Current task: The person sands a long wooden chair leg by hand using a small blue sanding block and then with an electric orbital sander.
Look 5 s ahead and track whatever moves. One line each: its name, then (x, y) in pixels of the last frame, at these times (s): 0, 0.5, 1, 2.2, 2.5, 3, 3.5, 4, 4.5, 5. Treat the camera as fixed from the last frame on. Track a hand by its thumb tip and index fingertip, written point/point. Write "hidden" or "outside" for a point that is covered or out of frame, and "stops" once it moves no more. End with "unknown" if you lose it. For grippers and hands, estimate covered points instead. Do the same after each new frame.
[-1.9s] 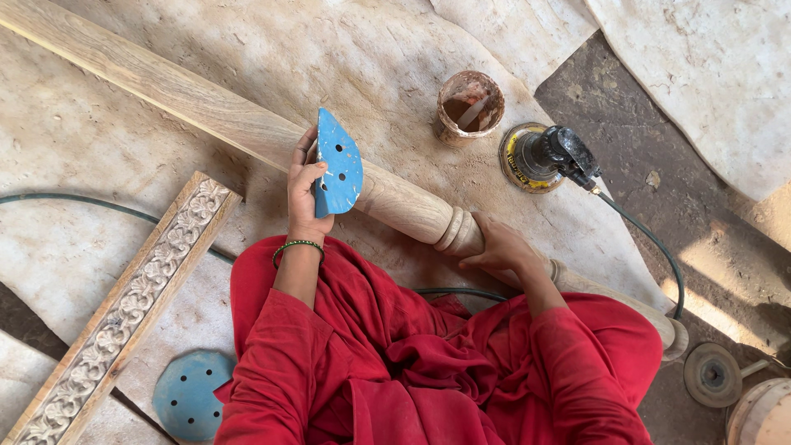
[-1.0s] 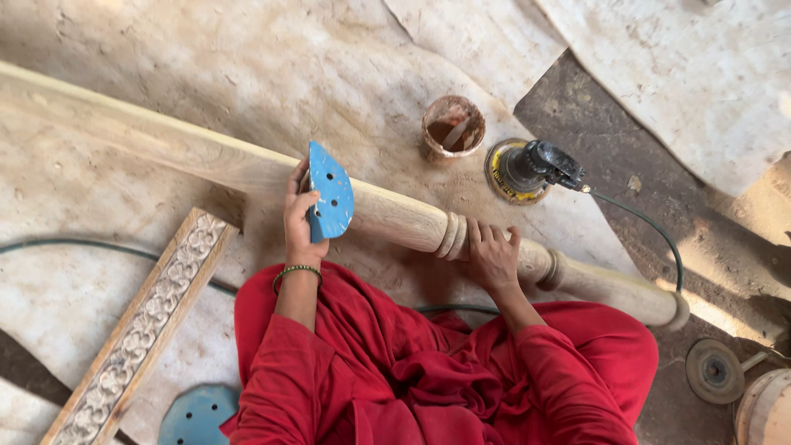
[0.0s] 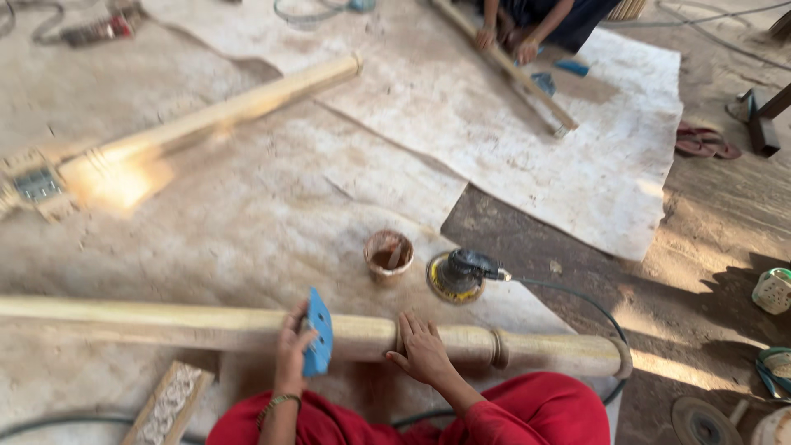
long turned wooden chair leg: (328, 336) (317, 328) (308, 339) (325, 333) stops
folded blue sanding disc: (319, 334) (339, 341) (338, 328) (378, 353) (401, 365) (411, 381) (410, 364) (358, 372) stops
black and yellow orbital sander: (460, 273) (460, 273) (460, 273) (460, 273) (460, 273) (460, 273) (460, 273) (460, 273) (447, 261) (477, 304)
left hand: (316, 332)/(307, 300) (341, 340)/(329, 309) (338, 349)/(331, 314) (360, 382)/(371, 344) (372, 386)/(392, 359) (376, 401)/(397, 378) (382, 367)/(385, 350) (393, 367)/(391, 316) (410, 362)/(404, 311) (417, 362)/(403, 307)
right hand: (388, 359)/(404, 313) (387, 367)/(402, 320) (397, 398)/(395, 340) (476, 359)/(460, 341) outside outside outside/(587, 420) (484, 283)/(489, 272) (447, 275)/(449, 237) (466, 300)/(480, 270)

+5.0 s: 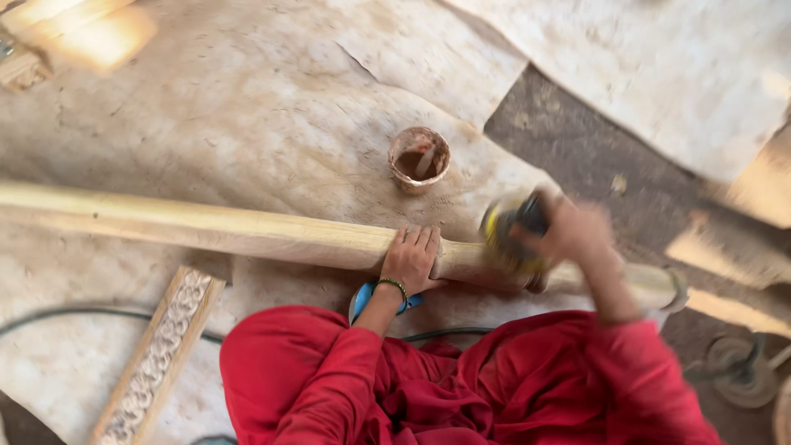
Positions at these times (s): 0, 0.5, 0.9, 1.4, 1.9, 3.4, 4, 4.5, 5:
long turned wooden chair leg: (342, 245) (352, 229) (349, 230) (348, 230) (349, 230) (355, 225) (355, 224) (353, 226) (356, 211)
black and yellow orbital sander: (522, 231) (530, 229) (528, 228) (518, 223) (535, 221) (514, 231) (512, 228) (508, 227) (511, 213)
left hand: (442, 283)/(434, 225) (414, 260)/(412, 208) (414, 258)/(415, 207) (419, 255)/(423, 204) (419, 257)/(427, 207) (428, 256)/(434, 205) (428, 257)/(433, 204) (426, 258)/(431, 207) (432, 230)/(438, 207)
right hand: (512, 228)/(534, 193) (503, 241)/(517, 206) (501, 238)/(513, 210) (498, 230)/(507, 203) (500, 226)/(511, 203) (493, 247)/(501, 219) (492, 244)/(501, 217) (490, 239)/(501, 213) (492, 224)/(504, 199)

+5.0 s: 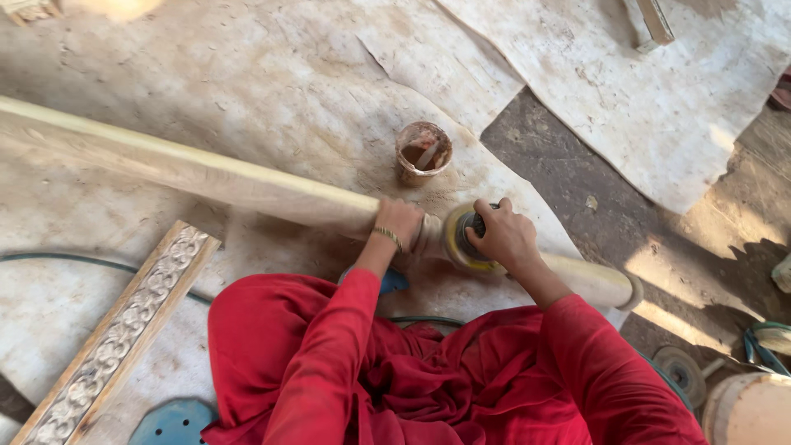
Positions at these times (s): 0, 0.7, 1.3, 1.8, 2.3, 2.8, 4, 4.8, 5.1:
long turned wooden chair leg: (336, 209) (331, 207) (332, 208) (334, 192) stops
black and yellow orbital sander: (477, 235) (499, 236) (489, 234) (483, 234) (487, 222) (501, 226) (496, 220) (539, 233) (526, 210)
left hand: (406, 238)/(415, 217) (401, 250)/(408, 218) (402, 255)/(413, 218) (400, 240)/(407, 205) (395, 235)/(414, 197) (396, 233)/(413, 192) (393, 234)/(413, 193) stops
right hand: (468, 233)/(480, 212) (487, 226)/(500, 207) (480, 221)/(495, 205) (474, 228)/(488, 204) (478, 218)/(490, 199) (484, 224)/(495, 200) (484, 219)/(495, 193) (525, 224)/(538, 200) (511, 201)/(523, 185)

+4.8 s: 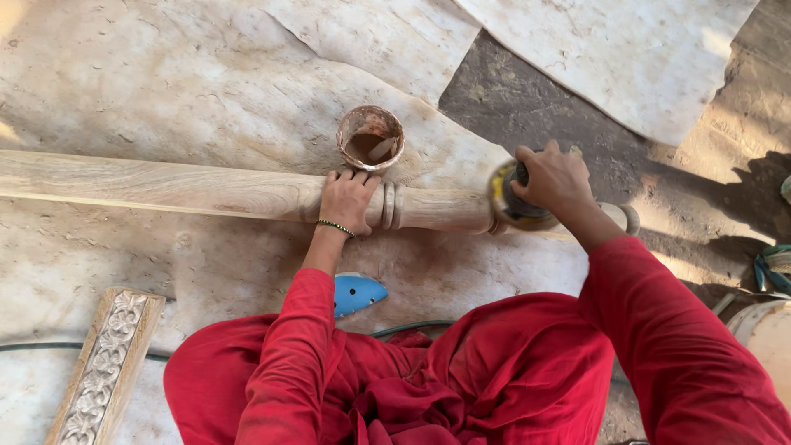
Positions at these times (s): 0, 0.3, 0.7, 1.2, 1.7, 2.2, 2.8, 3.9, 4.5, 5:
long turned wooden chair leg: (297, 198) (296, 197) (297, 199) (297, 199) (292, 201) (294, 218) (291, 246) (289, 228) (294, 226) (286, 246)
black and yellow orbital sander: (524, 193) (505, 170) (464, 192) (452, 188) (457, 187) (442, 188) (461, 231) (438, 203) (465, 210) (464, 210)
left hand: (366, 232)/(375, 180) (365, 231)/(375, 179) (365, 230)/(374, 181) (364, 225)/(370, 179) (355, 234)/(362, 182) (359, 239)/(365, 203) (349, 262)/(356, 227) (365, 244)/(366, 205) (362, 258)/(361, 206) (363, 260)/(354, 225)
right hand: (506, 186)/(517, 155) (486, 164)/(497, 142) (450, 182)/(459, 160) (449, 186)/(452, 160) (455, 182)/(455, 158) (439, 180)/(439, 161) (455, 225)/(455, 202) (438, 213)/(439, 185) (471, 211)/(471, 185) (471, 208)/(469, 184)

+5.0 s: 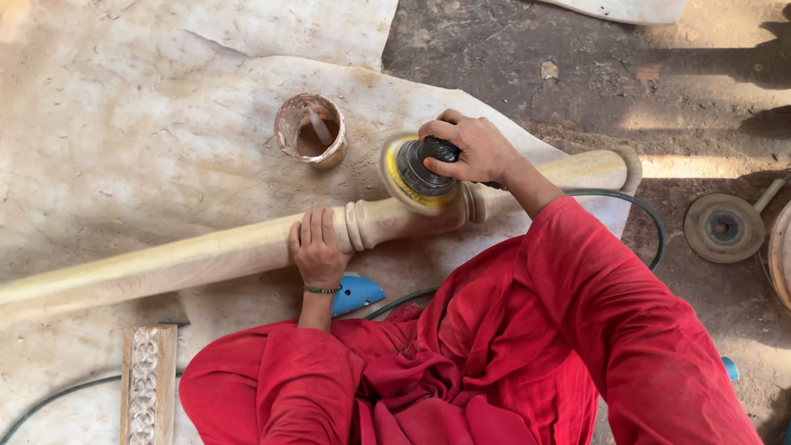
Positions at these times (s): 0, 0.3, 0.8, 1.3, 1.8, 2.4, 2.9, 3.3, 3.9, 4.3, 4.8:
long turned wooden chair leg: (266, 246) (269, 234) (264, 218) (264, 216) (262, 215) (255, 214) stops
black and yellow orbital sander: (424, 167) (407, 164) (404, 177) (417, 167) (404, 167) (432, 165) (415, 157) (422, 160) (409, 160) (406, 166) (406, 157)
left hand: (352, 235)/(329, 206) (354, 230)/(339, 195) (348, 226)/(336, 182) (348, 226)/(333, 182) (347, 226)/(332, 185) (354, 215)/(336, 170) (463, 110)/(453, 100) (442, 113)/(444, 107) (440, 127)/(442, 117) (434, 143)/(437, 129) (427, 112)/(430, 102)
right hand: (430, 163)/(423, 137) (414, 166)/(408, 138) (413, 188)/(406, 157) (428, 180)/(423, 153) (417, 182)/(414, 153) (438, 169)/(439, 136) (424, 158)/(421, 132) (420, 168)/(421, 144) (415, 176)/(420, 158) (415, 187)/(423, 164) (408, 166)/(407, 140)

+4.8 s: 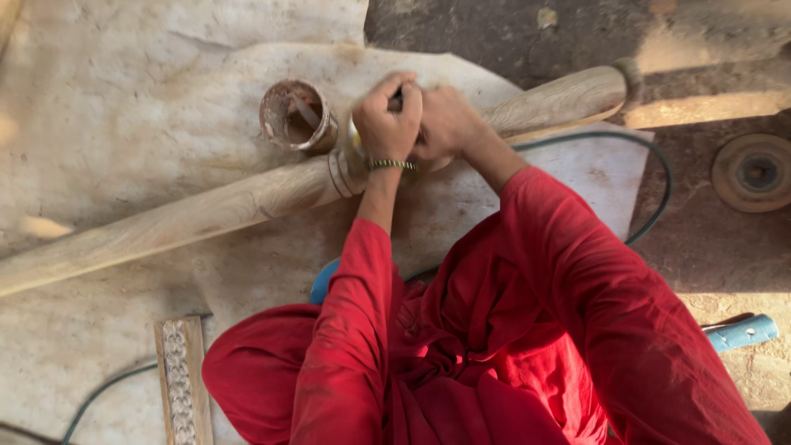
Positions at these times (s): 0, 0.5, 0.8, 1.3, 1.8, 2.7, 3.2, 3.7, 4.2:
long turned wooden chair leg: (257, 199) (257, 199) (257, 199) (257, 199) (257, 199) (257, 199) (271, 224) (276, 232) (258, 205)
black and yellow orbital sander: (395, 136) (396, 142) (402, 142) (397, 144) (395, 142) (421, 192) (498, 133) (494, 132) (501, 115)
left hand: (406, 85)/(410, 72) (400, 78)/(405, 67) (403, 76)/(409, 68) (394, 72)/(398, 69) (380, 74)/(388, 70) (317, 190)/(314, 176) (373, 191)/(355, 172) (378, 216)/(352, 187) (337, 209)/(317, 161)
right hand: (402, 144)/(398, 116) (395, 137)/(396, 108) (401, 136)/(407, 108) (393, 131)/(398, 105) (383, 132)/(394, 110) (422, 199)/(420, 154) (500, 132)/(547, 88) (497, 131)/(542, 89) (516, 123)/(569, 78)

